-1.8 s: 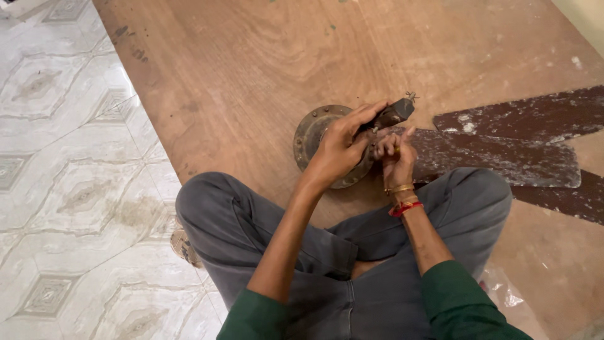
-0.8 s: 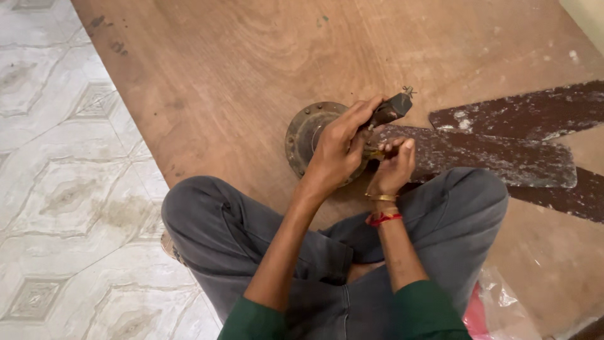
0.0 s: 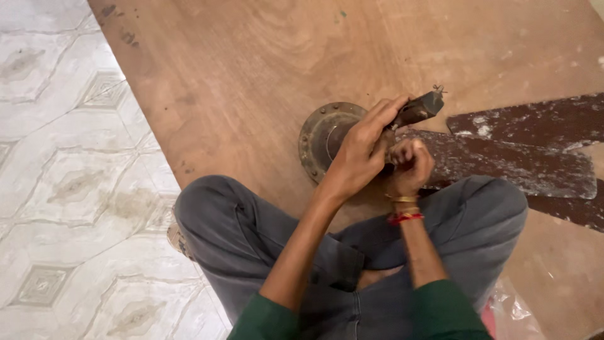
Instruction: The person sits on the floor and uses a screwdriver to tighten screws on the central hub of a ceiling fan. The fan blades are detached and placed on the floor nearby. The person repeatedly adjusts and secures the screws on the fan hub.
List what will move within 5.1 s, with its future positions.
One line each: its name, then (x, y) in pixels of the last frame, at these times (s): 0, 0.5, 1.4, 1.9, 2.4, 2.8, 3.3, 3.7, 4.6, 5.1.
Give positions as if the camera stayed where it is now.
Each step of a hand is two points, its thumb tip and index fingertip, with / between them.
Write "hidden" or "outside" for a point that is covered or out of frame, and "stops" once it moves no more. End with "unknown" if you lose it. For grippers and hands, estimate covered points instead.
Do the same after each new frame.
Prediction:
ceiling fan hub with downrod: (342, 143) (344, 149) (342, 157) stops
left hand: (386, 138)/(405, 96) (389, 146)/(406, 107) (380, 152)/(399, 117) (380, 153)/(399, 117) (378, 149)/(393, 112) (380, 148)/(394, 112) (381, 148)/(397, 114) (378, 146)/(392, 112) stops
right hand: (422, 140)/(409, 154) (409, 142)/(409, 143) (402, 154)/(406, 148) (397, 158)/(402, 147) (393, 163)/(394, 151) (390, 162)/(395, 150) (393, 158)/(398, 147) stops

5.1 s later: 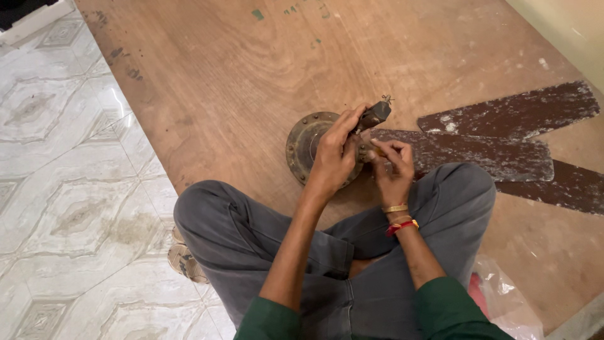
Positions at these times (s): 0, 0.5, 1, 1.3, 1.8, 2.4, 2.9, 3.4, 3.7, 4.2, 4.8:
yellow-handled screwdriver: (372, 151) (371, 155) (371, 156) (373, 155) (370, 155) (376, 159) (368, 161) (365, 167) (369, 164) stops
right hand: (372, 153)/(376, 139) (373, 154)/(377, 139) (370, 154)/(374, 136) (382, 151)/(388, 131) (379, 150)/(382, 133) (363, 161)/(374, 156) (363, 166)/(366, 155) (366, 170)/(361, 155) (360, 162)/(366, 156) (365, 165)/(358, 155) (370, 164)/(357, 153)

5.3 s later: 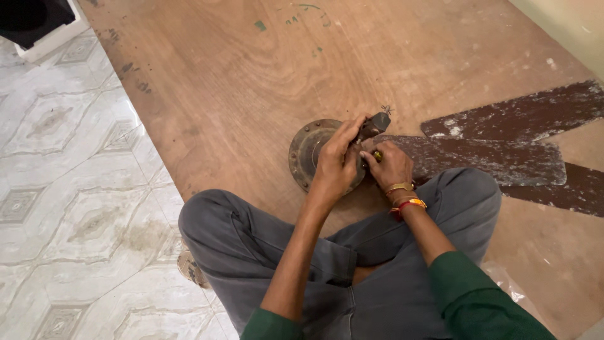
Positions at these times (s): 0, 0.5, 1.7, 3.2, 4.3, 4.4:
yellow-handled screwdriver: (377, 155) (379, 154) (375, 156) (372, 159) (381, 215) (378, 214)
right hand: (363, 153)/(373, 151) (367, 155)/(371, 147) (364, 155)/(369, 149) (368, 156)/(367, 148) (385, 167)/(373, 166) (381, 167)/(369, 167)

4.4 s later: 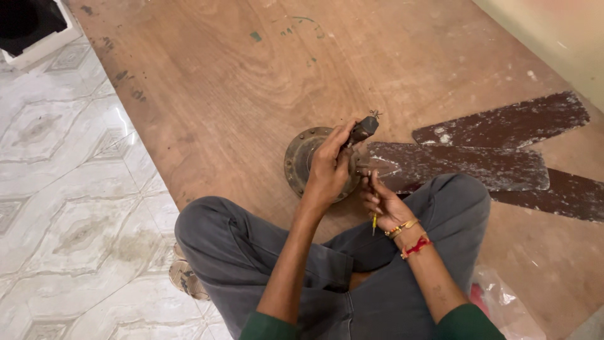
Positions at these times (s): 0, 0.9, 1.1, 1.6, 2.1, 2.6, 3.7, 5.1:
yellow-handled screwdriver: (375, 219) (366, 220) hidden hidden hidden hidden hidden (364, 189)
brown speckled fan blade: (458, 166) (458, 166) (458, 166) (458, 166) (458, 166) (452, 170) (523, 145) (498, 157)
small dark screw: (365, 174) (326, 217) stops
small dark screw: hidden hidden hidden hidden hidden hidden (342, 225) (355, 193)
left hand: (347, 148)/(354, 120) (346, 148)/(350, 120) (347, 147)/(351, 119) (350, 147)/(354, 120) (348, 148)/(353, 121) (347, 146)/(349, 118) (338, 145)/(340, 119) (341, 148)/(344, 119)
right hand: (376, 174)/(364, 173) (327, 226)/(327, 224) (343, 202)/(352, 197) (359, 175)/(361, 170) (361, 187)/(357, 179) (341, 223)/(334, 218) (459, 149)/(442, 135) (356, 193)/(359, 188)

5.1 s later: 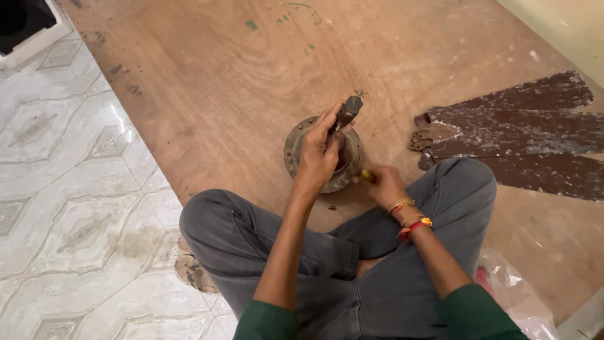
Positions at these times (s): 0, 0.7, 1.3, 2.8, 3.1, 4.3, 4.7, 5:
yellow-handled screwdriver: (365, 175) (373, 159) (369, 162) (368, 160) (367, 160) hidden (376, 159) (376, 157)
small dark screw: (356, 178) (360, 158) (360, 159) (359, 157) (360, 157) stops
right hand: (357, 180)/(361, 174) (363, 161)/(364, 154) (371, 164)/(363, 157) (370, 165)/(364, 155) (363, 160)/(367, 154) (365, 149)/(371, 160) (363, 160)/(365, 154) (363, 158)/(366, 152)

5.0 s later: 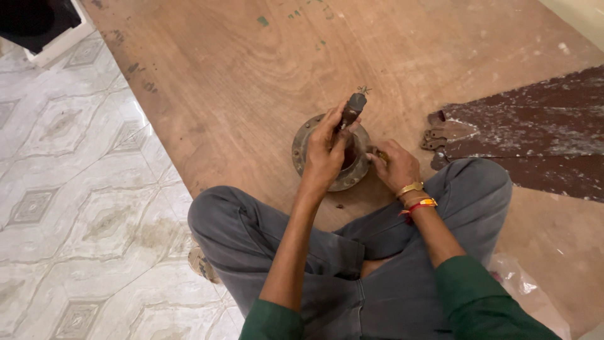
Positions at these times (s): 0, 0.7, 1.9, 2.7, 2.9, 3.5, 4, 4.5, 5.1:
small dark screw: (340, 206) (340, 206) (340, 206) (334, 203) (330, 204) (367, 142) stops
right hand: (367, 155)/(371, 149) (363, 155)/(377, 155) (361, 155)/(374, 154) (339, 208)/(335, 207) (347, 209)/(332, 204) (369, 143)/(369, 139) (366, 144)/(367, 139) (365, 144)/(372, 144) (368, 143)/(373, 140)

